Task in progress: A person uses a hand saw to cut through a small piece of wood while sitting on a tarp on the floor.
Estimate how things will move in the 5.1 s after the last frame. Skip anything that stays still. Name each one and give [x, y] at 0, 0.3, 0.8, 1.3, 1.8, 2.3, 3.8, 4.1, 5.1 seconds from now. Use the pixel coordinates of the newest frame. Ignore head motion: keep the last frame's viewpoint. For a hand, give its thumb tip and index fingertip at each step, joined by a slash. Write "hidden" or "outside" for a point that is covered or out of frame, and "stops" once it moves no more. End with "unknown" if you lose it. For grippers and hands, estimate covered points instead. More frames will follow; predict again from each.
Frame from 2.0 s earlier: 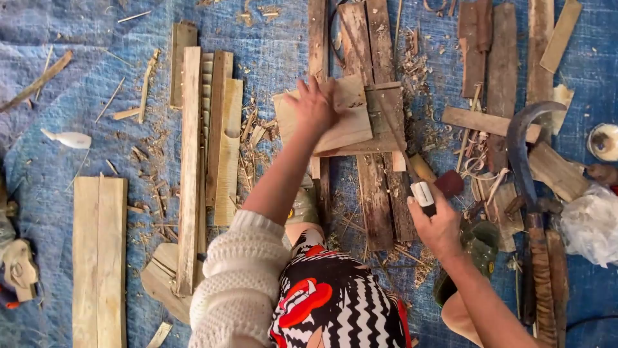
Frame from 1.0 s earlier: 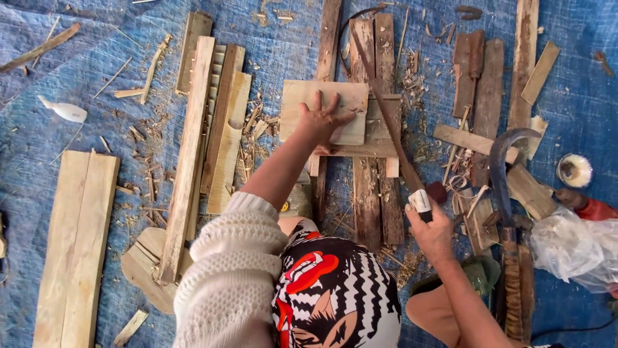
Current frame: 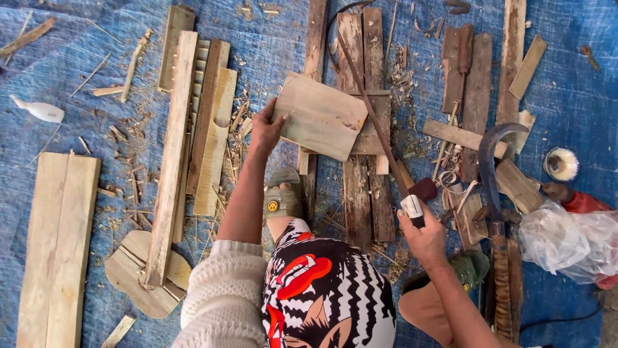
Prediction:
small pale rectangular wooden board: [320, 116] [318, 118] [317, 112] [319, 113] [320, 111] [322, 104] stops
hand saw with black and white handle: [379, 130] [379, 136] [382, 130] [374, 133] [366, 122] [378, 118] [373, 125] [372, 122] [369, 115]
left hand: [286, 115]/[274, 98] [287, 117]/[273, 102] [351, 147]/[349, 111] [351, 148]/[349, 111] [346, 143]/[349, 112] [347, 140]/[354, 107] [353, 144]/[352, 102] [352, 136]/[352, 103] [352, 133]/[352, 106]
right hand: [397, 211]/[413, 201] [397, 215]/[412, 203] [399, 214]/[414, 204] [391, 214]/[406, 201] [392, 198]/[406, 182] [392, 199]/[411, 187] [395, 203]/[401, 189] [392, 200]/[399, 186] [386, 188]/[393, 181]

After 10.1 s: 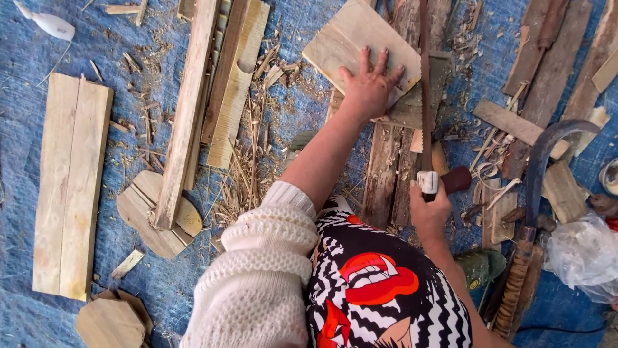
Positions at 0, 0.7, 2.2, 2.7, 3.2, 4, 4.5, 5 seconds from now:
small pale rectangular wooden board: [363, 53] [363, 55] [363, 50] [361, 43] [360, 42] [364, 37] stops
hand saw with black and white handle: [426, 92] [423, 89] [422, 80] [421, 71] [421, 71] [434, 90] [424, 88] [431, 84]
left hand: [392, 107]/[403, 65] [391, 92]/[402, 67] [390, 88]/[402, 60] [388, 84]/[401, 49] [388, 93]/[402, 47] [389, 79]/[404, 46] [389, 71]/[402, 47] [387, 77]/[402, 48]
right hand: [415, 186]/[426, 175] [415, 182]/[425, 173] [412, 169]/[422, 160] [412, 162]/[425, 146] [412, 160]/[420, 152] [427, 188]/[440, 176] [422, 182]/[435, 168] [425, 179]/[434, 167]

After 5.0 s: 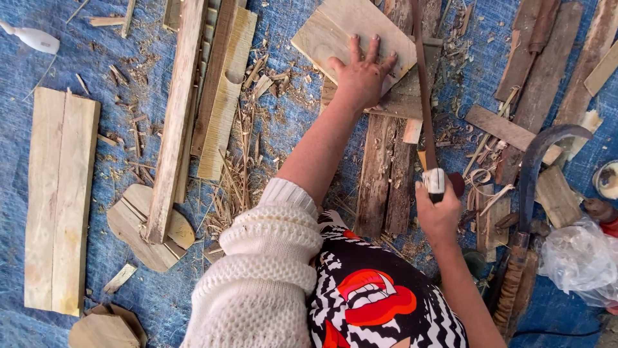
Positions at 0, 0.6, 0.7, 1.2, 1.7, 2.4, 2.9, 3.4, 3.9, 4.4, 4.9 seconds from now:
hand saw with black and white handle: [425, 90] [419, 82] [418, 82] [419, 85] [419, 78] [423, 81] [421, 71] [424, 66] [412, 64] [416, 69] [423, 90]
left hand: [380, 82]/[395, 52] [379, 80]/[394, 55] [380, 79]/[394, 56] [382, 81]/[394, 53] [384, 79]/[396, 53] [385, 80]/[396, 54] [391, 80]/[399, 54] [385, 92]/[401, 49] [393, 52]/[380, 23] stops
right hand: [420, 186]/[429, 175] [417, 171]/[426, 157] [415, 173]/[426, 158] [413, 180]/[421, 169] [413, 163]/[426, 149] [419, 172]/[430, 157] [419, 158]/[433, 144] [412, 158]/[425, 148] [407, 159]/[415, 148] [418, 171]/[435, 153] [429, 199]/[442, 183]

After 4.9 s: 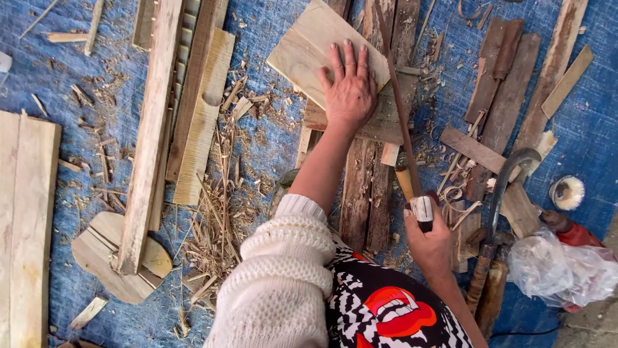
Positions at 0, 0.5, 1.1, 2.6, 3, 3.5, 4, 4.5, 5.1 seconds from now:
hand saw with black and white handle: [401, 111] [402, 120] [404, 118] [403, 104] [398, 105] [396, 100] [403, 100] [396, 100] [393, 91]
right hand: [408, 215]/[419, 200] [412, 224]/[420, 205] [413, 222]/[420, 207] [403, 195]/[411, 185] [403, 197]/[411, 187] [401, 191]/[409, 179] [402, 189]/[409, 179] [395, 186]/[402, 177] [392, 176]/[402, 165]

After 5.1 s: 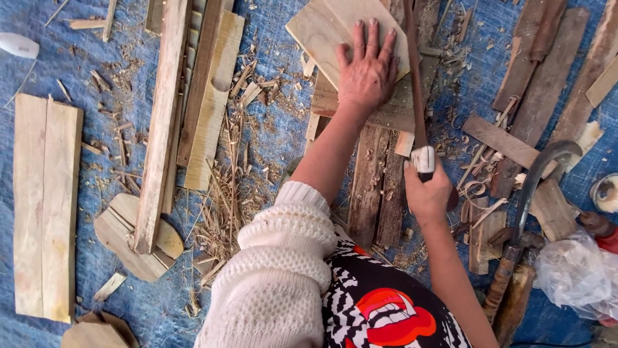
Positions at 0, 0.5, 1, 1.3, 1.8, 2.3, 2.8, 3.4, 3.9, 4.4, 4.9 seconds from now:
small pale rectangular wooden board: [350, 37] [349, 36] [348, 34] [345, 39] [344, 68] [360, 40] [354, 38] stops
hand saw with black and white handle: [415, 73] [416, 81] [414, 80] [408, 81] [400, 96] [424, 99] [416, 95] [415, 95] [416, 89] [419, 81] [416, 84]
left hand: [398, 58]/[389, 29] [397, 56]/[389, 28] [395, 55]/[388, 26] [393, 60]/[385, 29] [378, 87]/[381, 53] [399, 61]/[392, 28] [396, 55]/[387, 22] [396, 54]/[387, 21] [395, 55]/[384, 22] [398, 56]/[389, 24] [398, 56]/[389, 24]
right hand: [410, 167]/[421, 155] [406, 173]/[417, 160] [404, 172]/[415, 160] [398, 177]/[414, 159] [394, 185]/[403, 180] [404, 194]/[414, 185] [403, 189]/[412, 178] [401, 188]/[409, 178] [401, 180]/[421, 161] [403, 170]/[415, 157] [402, 173]/[411, 161]

